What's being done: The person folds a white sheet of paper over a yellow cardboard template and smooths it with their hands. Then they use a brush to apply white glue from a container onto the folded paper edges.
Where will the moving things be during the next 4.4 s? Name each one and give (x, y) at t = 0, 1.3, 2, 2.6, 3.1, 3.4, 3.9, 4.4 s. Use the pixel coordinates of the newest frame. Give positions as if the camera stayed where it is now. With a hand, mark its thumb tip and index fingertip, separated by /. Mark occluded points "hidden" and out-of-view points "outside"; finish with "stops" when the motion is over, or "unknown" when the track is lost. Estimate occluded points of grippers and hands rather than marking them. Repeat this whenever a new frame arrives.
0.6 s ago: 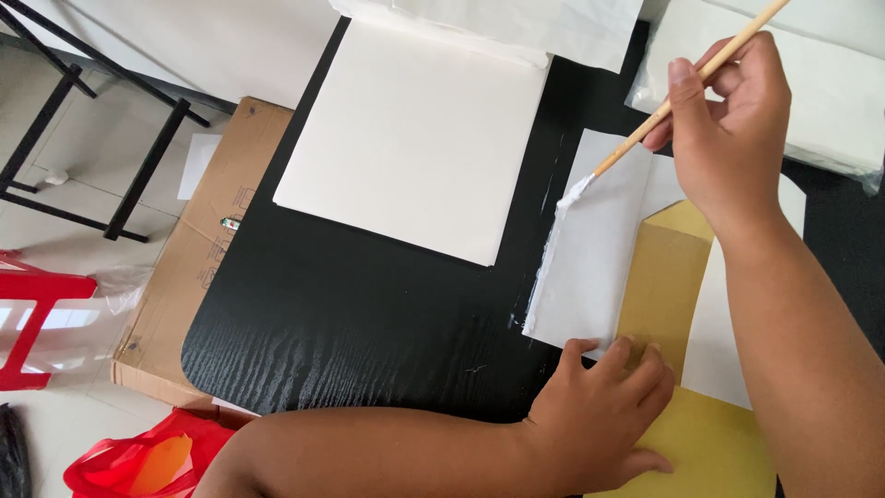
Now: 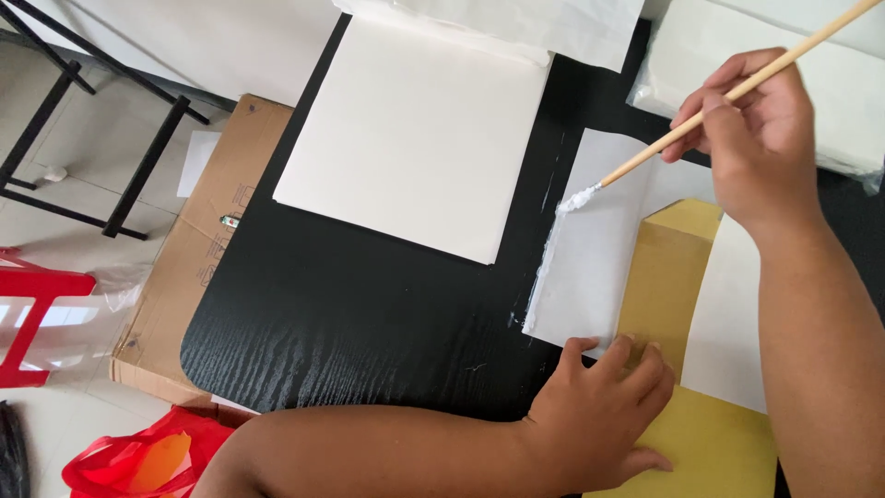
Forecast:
wooden-handled glue brush: (711, 109) (692, 96) (700, 85) (695, 103) (709, 96) (720, 82) (728, 74) (742, 98)
right hand: (710, 95)/(717, 85) (694, 68)/(707, 71) (715, 48)/(727, 48) (694, 78)/(705, 70) (697, 80)/(706, 75) (697, 74)/(710, 69) (712, 63)/(724, 60) (751, 81)/(770, 73)

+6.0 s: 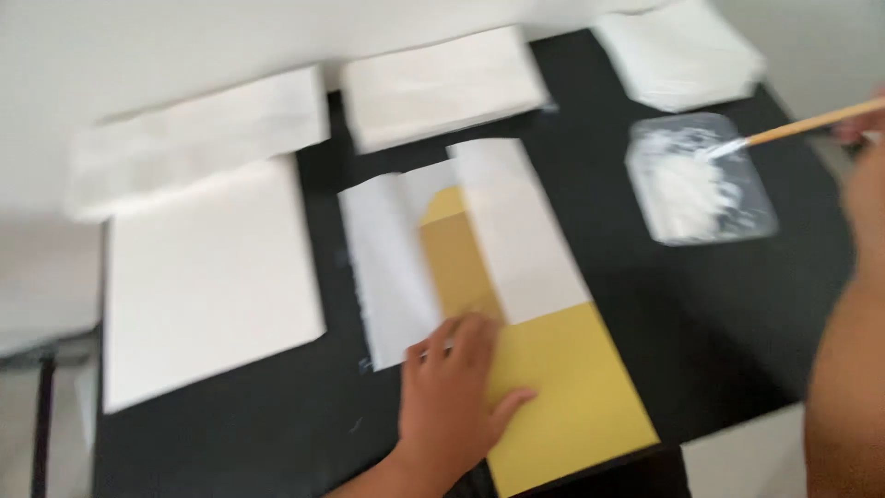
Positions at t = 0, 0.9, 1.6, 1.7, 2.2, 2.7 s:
wooden-handled glue brush: (821, 120) outside (665, 102) (575, 100) (387, 100) (384, 101)
right hand: outside/(879, 112) (834, 176)/(845, 170) (714, 57)/(713, 66) (603, 55)/(614, 59) (368, 99)/(385, 91) (365, 98)/(379, 91)

